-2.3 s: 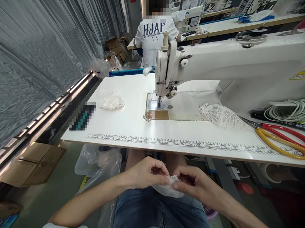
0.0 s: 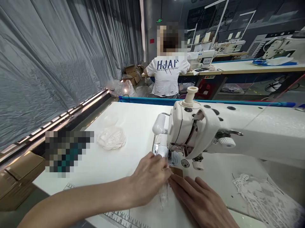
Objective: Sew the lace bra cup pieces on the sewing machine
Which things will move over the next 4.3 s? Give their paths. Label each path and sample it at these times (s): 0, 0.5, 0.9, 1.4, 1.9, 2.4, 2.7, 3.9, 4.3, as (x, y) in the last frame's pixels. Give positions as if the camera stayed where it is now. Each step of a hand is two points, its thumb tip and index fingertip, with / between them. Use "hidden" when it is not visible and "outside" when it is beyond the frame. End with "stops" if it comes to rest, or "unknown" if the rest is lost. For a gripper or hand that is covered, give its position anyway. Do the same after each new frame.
white lace and mesh bra cup piece: (160, 195) (160, 164) (159, 163) (160, 150) (161, 148) (160, 154) (144, 157) outside outside
white patterned lace bra cup piece: (267, 201) (267, 201) (267, 201) (267, 201) (267, 201) (267, 201) (267, 201) hidden outside
left hand: (159, 166)/(165, 171) (160, 154)/(159, 160) (162, 157)/(163, 162) (160, 164)/(163, 169) (163, 162)/(164, 166) (169, 170)/(166, 167) (140, 161)/(148, 168) outside outside
right hand: (186, 191)/(170, 182) (175, 184)/(168, 169) (177, 184)/(169, 169) (176, 186)/(169, 170) (175, 186)/(170, 171) (173, 184)/(170, 173) (201, 211)/(207, 206) unknown

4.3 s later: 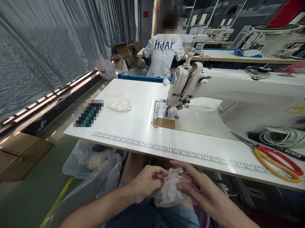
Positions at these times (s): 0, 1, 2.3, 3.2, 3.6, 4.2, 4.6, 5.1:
white lace and mesh bra cup piece: (164, 179) (168, 178) (166, 194) (166, 197) (167, 197) (166, 196) (167, 198) (170, 203)
white patterned lace bra cup piece: (173, 190) (177, 196) (169, 204) (169, 208) (171, 209) (171, 208) (170, 210) (173, 217)
left hand: (166, 186)/(170, 179) (164, 181)/(171, 179) (166, 193)/(164, 194) (165, 194)/(165, 199) (164, 199)/(164, 200) (162, 206)/(165, 198) (166, 203)/(164, 201) (168, 207)/(167, 201)
right hand: (180, 183)/(172, 162) (173, 177)/(173, 177) (168, 189)/(169, 196) (171, 195)/(173, 203) (177, 194)/(179, 202) (173, 194)/(176, 202) (169, 202)/(170, 203) (167, 202)/(170, 209)

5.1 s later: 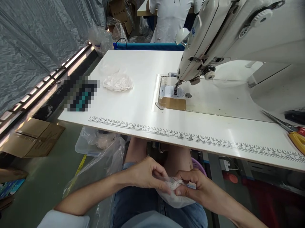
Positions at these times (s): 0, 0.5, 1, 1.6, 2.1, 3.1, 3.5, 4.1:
white lace and mesh bra cup piece: (175, 190) (173, 189) (174, 190) (172, 187) (170, 187) (177, 189) (176, 188) (174, 190)
white patterned lace bra cup piece: (176, 194) (173, 192) (174, 193) (173, 190) (172, 190) (179, 194) (177, 191) (176, 194)
left hand: (173, 196)/(172, 187) (172, 192)/(171, 189) (173, 192)/(171, 189) (169, 193)/(167, 188) (160, 192)/(162, 188) (163, 200)/(166, 191) (163, 194)/(166, 189) (160, 192)/(165, 191)
right hand: (172, 190)/(176, 194) (178, 189)/(180, 197) (175, 189)/(177, 193) (176, 185)/(175, 189) (180, 184)/(182, 189) (185, 184)/(186, 190) (187, 180)/(187, 187) (187, 184)/(186, 190)

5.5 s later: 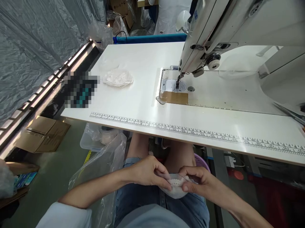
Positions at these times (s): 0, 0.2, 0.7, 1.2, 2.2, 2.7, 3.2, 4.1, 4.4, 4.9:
white lace and mesh bra cup piece: (176, 185) (176, 185) (174, 182) (174, 186) (173, 184) (169, 178) (197, 156) (182, 177) (184, 182) (186, 185)
white patterned lace bra cup piece: (176, 188) (176, 188) (172, 187) (172, 190) (170, 187) (153, 185) (119, 98) (121, 91) stops
left hand: (174, 192)/(173, 187) (172, 191)/(171, 186) (168, 190)/(167, 186) (172, 191)/(172, 186) (170, 189)/(170, 185) (171, 180)/(170, 166) (138, 74)/(136, 73) (196, 176)/(188, 173) (186, 173)/(181, 175) (194, 178)/(185, 179)
right hand: (180, 185)/(180, 187) (182, 184)/(182, 186) (179, 186)/(182, 190) (177, 188)/(178, 188) (176, 193)/(178, 183) (181, 172)/(183, 176) (209, 140)/(203, 134) (204, 170)/(196, 170) (194, 167)/(189, 169) (194, 166)/(191, 168)

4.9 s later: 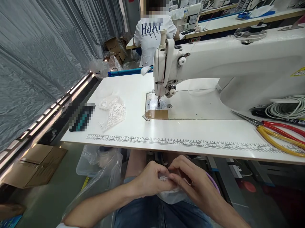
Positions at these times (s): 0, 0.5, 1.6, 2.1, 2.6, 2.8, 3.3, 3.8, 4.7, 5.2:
white lace and mesh bra cup piece: (170, 192) (172, 190) (166, 196) (173, 194) (176, 194) (176, 190) (179, 192) (175, 187) (177, 192) (163, 177)
left hand: (177, 184)/(170, 187) (180, 183)/(173, 183) (179, 187)/(176, 189) (175, 186)/(171, 191) (187, 196)/(183, 191) (182, 192)/(178, 187) (192, 193)/(183, 189) (183, 187)/(177, 185) (177, 187)/(175, 186) (164, 168)/(162, 168)
right hand: (174, 172)/(172, 174) (184, 167)/(186, 177) (180, 178)/(178, 179) (177, 176)/(179, 181) (188, 179)/(188, 187) (215, 197)/(206, 200) (188, 182)/(180, 182) unknown

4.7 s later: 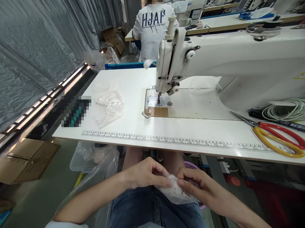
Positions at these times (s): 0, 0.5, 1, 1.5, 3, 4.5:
white lace and mesh bra cup piece: (176, 191) (164, 177) (147, 124) (148, 122) (153, 110) (157, 111)
left hand: (177, 187)/(174, 185) (165, 168)/(162, 167) (158, 111)/(153, 108) (157, 110)/(154, 108) (158, 99)/(160, 103) (151, 110)/(156, 105)
right hand: (176, 180)/(183, 191) (165, 166)/(177, 176) (171, 109)/(168, 113) (169, 111)/(160, 113) (166, 112)/(161, 105) (167, 107)/(163, 104)

